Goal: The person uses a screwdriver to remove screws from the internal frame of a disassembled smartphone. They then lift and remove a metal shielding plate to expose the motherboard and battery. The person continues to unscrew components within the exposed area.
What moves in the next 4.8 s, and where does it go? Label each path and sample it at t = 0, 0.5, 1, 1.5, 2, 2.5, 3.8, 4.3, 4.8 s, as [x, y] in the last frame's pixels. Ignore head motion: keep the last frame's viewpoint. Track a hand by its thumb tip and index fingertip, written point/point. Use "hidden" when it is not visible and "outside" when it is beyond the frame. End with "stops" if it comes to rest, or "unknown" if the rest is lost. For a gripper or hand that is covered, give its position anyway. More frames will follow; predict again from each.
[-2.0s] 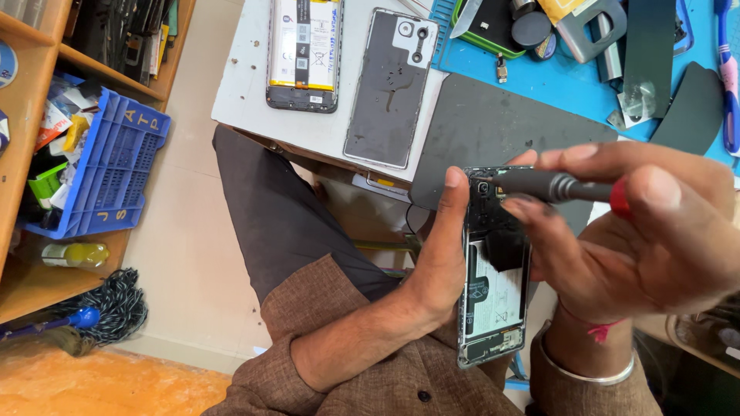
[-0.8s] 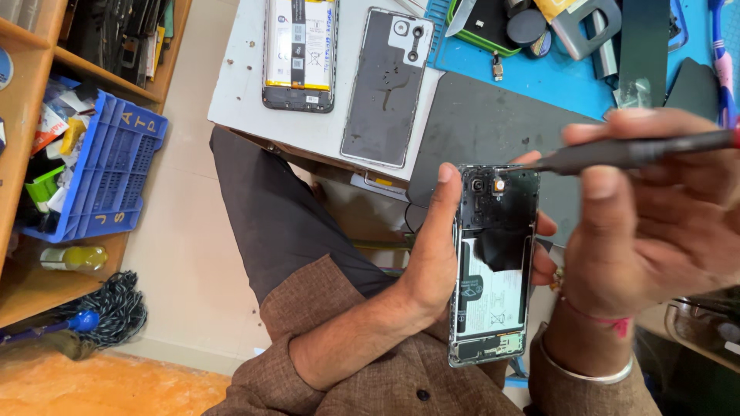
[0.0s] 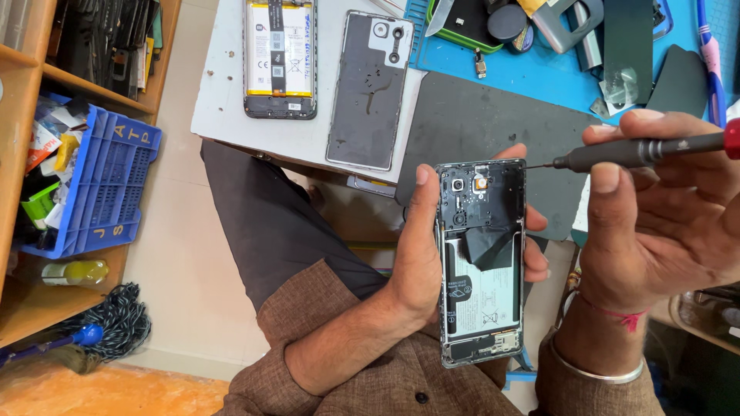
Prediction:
opened smartphone with white battery: [481, 263] [480, 260] [479, 262] [475, 254] [474, 253] [468, 252] [488, 206] [622, 131] [526, 122]
grey screwdriver with red cap: [642, 151] [612, 163] [606, 150] [645, 207] [611, 213] [600, 201] [602, 95] stops
black motherboard shielding plate: [482, 195] [477, 194] [478, 193] [475, 187] [471, 187] [465, 186] [472, 138] [631, 65] hidden
left hand: [415, 168]/[513, 159] [415, 169]/[507, 156] [415, 165]/[512, 160] [408, 162]/[507, 152] [409, 167]/[500, 151] [404, 165]/[497, 150] [413, 121]/[494, 91] [413, 64]/[468, 37] [429, 67]/[480, 37]
right hand: [610, 172]/[690, 144] [578, 178]/[703, 152] [588, 175]/[733, 140] [589, 212]/outside [564, 216]/[706, 196] [567, 217]/[685, 187] [572, 181]/[512, 186] [610, 194]/[565, 140] [513, 183]/[544, 118]

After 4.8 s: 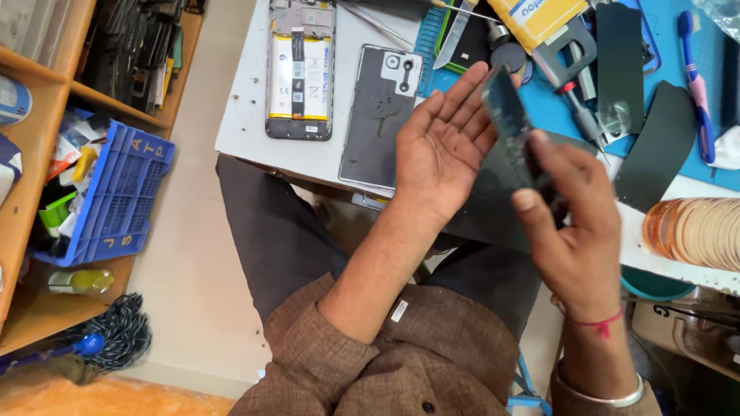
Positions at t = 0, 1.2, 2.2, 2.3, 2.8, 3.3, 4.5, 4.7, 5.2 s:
opened smartphone with white battery: [520, 144] [532, 153] [521, 193] [520, 194] [515, 195] [516, 195] [517, 183] [521, 182] [519, 153]
black motherboard shielding plate: hidden [525, 105] [525, 135] [524, 135] [528, 138] [527, 134] [518, 130] [518, 131] [509, 127]
left hand: [435, 94]/[480, 70] [325, 71]/[385, 43] [409, 120]/[488, 92] [409, 120]/[488, 92] [516, 205]/[509, 126] [515, 176]/[511, 162] [530, 181]/[505, 136] [528, 170]/[513, 100] [520, 162]/[523, 89]
right hand: [509, 197]/[537, 141] [554, 193]/[528, 151] [586, 204]/[494, 185] [586, 206]/[493, 187] [583, 212]/[504, 183] [576, 209]/[497, 186] [547, 215]/[498, 196] [543, 221]/[508, 190] [526, 215]/[509, 184]

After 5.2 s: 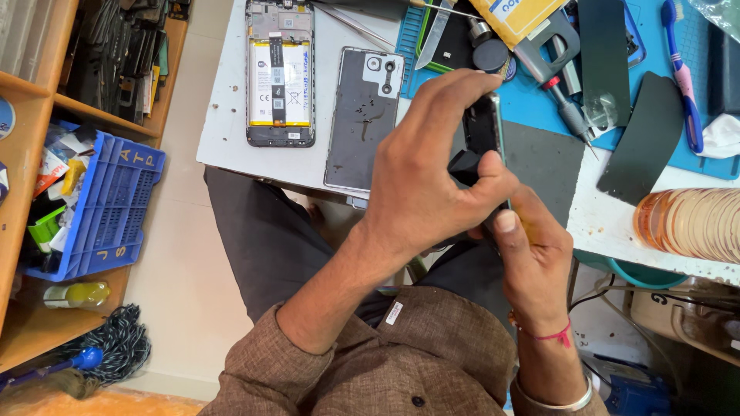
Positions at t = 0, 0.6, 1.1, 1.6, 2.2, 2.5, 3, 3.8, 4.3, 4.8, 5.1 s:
opened smartphone with white battery: [490, 150] [482, 144] [507, 159] [527, 157] [539, 155] [543, 150] [550, 153] [552, 152] [552, 152] [543, 161] [471, 211]
black motherboard shielding plate: [480, 125] [477, 119] [475, 115] [458, 110] [414, 107] [363, 35] [362, 28] [375, 69] [367, 68] stops
left hand: [490, 160]/[486, 87] [477, 149]/[474, 55] [474, 140]/[476, 66] [440, 132]/[453, 76] [385, 127]/[393, 79] [345, 55]/[339, 6] [335, 24]/outside [349, 72]/[364, 57] [328, 66]/[352, 55] [429, 160]/[433, 139] [410, 173]/[493, 160]
right hand: [502, 213]/[487, 181] [483, 203]/[488, 169] [530, 182]/[502, 166] [577, 172]/[513, 152] [596, 170]/[520, 145] [601, 167]/[522, 141] [609, 168]/[529, 146] [610, 166]/[529, 145] [608, 168]/[529, 143] [615, 172]/[522, 153] [546, 227]/[497, 189]

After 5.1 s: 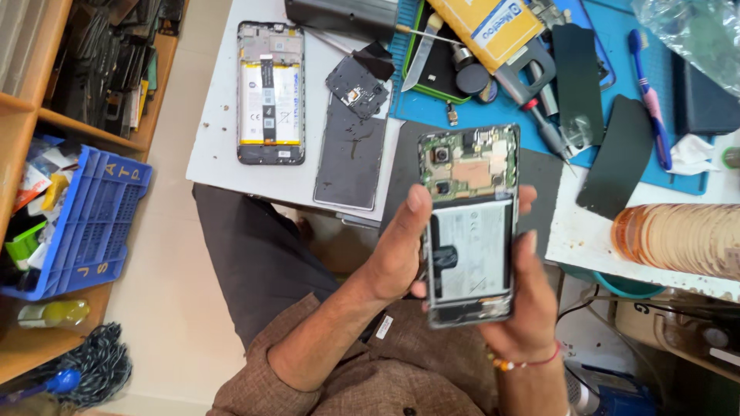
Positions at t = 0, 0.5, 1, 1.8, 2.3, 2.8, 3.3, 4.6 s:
opened smartphone with white battery: [469, 226] [451, 251] [469, 241] [443, 266] [446, 249] [442, 253] [450, 224] [454, 167]
left hand: [411, 190]/[491, 177] [391, 221]/[481, 186] [425, 302]/[480, 186] [387, 237]/[478, 208] [392, 234]/[474, 201] [371, 194]/[472, 212] [388, 165]/[476, 184] [395, 123]/[481, 132]
right hand: [542, 242]/[493, 204] [497, 243]/[514, 235] [477, 250]/[494, 233] [493, 260]/[526, 247] [493, 226]/[512, 222] [516, 229]/[527, 224] [532, 223]/[538, 221] [503, 240]/[503, 220]

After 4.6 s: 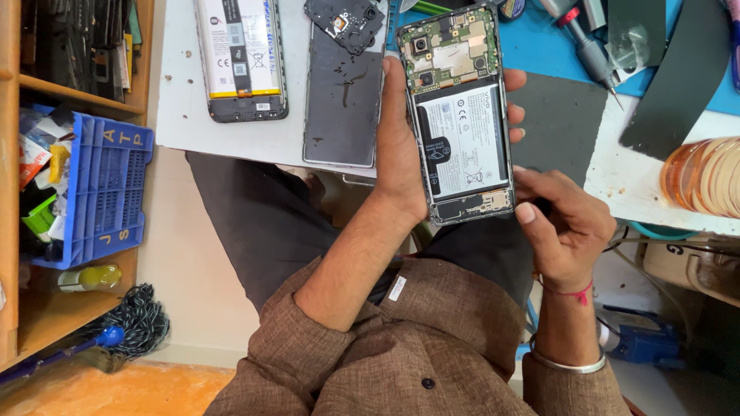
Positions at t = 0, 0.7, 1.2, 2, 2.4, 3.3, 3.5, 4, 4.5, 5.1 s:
opened smartphone with white battery: [459, 116] [463, 118] [464, 120] [464, 126] [460, 118] [481, 159] [487, 148] stops
grey screwdriver with red cap: [591, 55] [591, 55] [591, 55] [591, 55] [591, 55] [591, 55] [593, 40] [681, 44] [654, 115] [642, 106]
left hand: [381, 64]/[491, 66] [384, 67]/[496, 69] [385, 66]/[496, 71] [380, 71]/[497, 64] [373, 81]/[467, 40] [446, 211]/[420, 109] [433, 203]/[411, 100] [487, 200]/[493, 90] [492, 195]/[522, 114] [494, 193]/[510, 97]
right hand: [521, 202]/[521, 177] [523, 207]/[524, 180] [520, 202]/[523, 175] [495, 221]/[531, 143] [479, 204]/[525, 118] [550, 170]/[571, 95] [595, 63]/[609, 42] [637, 84]/[687, 60] [619, 125]/outside [586, 134]/[720, 113]

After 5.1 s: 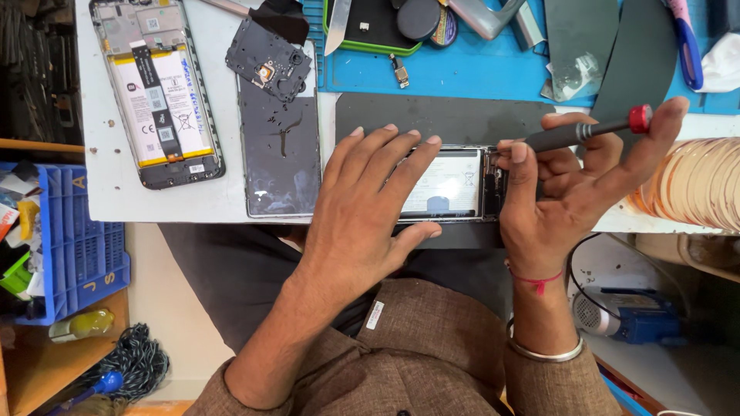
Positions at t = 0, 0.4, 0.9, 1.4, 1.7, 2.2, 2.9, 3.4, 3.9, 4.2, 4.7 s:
grey screwdriver with red cap: [575, 133] [538, 152] [546, 118] [543, 154] [530, 157] [535, 152] [632, 164] [588, 169] [556, 244] [538, 232] [536, 231]
left hand: [438, 234]/[432, 140] [435, 236]/[428, 142] [436, 238]/[430, 147] [437, 240]/[433, 156] [438, 245]/[433, 162] [438, 244]/[433, 162] [492, 242]/[500, 217] [484, 230]/[502, 216] [461, 227]/[459, 202] [457, 221]/[451, 168] [456, 223]/[448, 170]
right hand: [526, 160]/[651, 140] [510, 161]/[594, 146] [516, 153]/[599, 102] [541, 157]/[593, 138] [528, 169]/[568, 148] [530, 168]/[575, 147] [620, 169]/[708, 152] [608, 170]/[657, 151] [507, 224]/[540, 192] [496, 216]/[514, 197] [494, 215]/[513, 200]

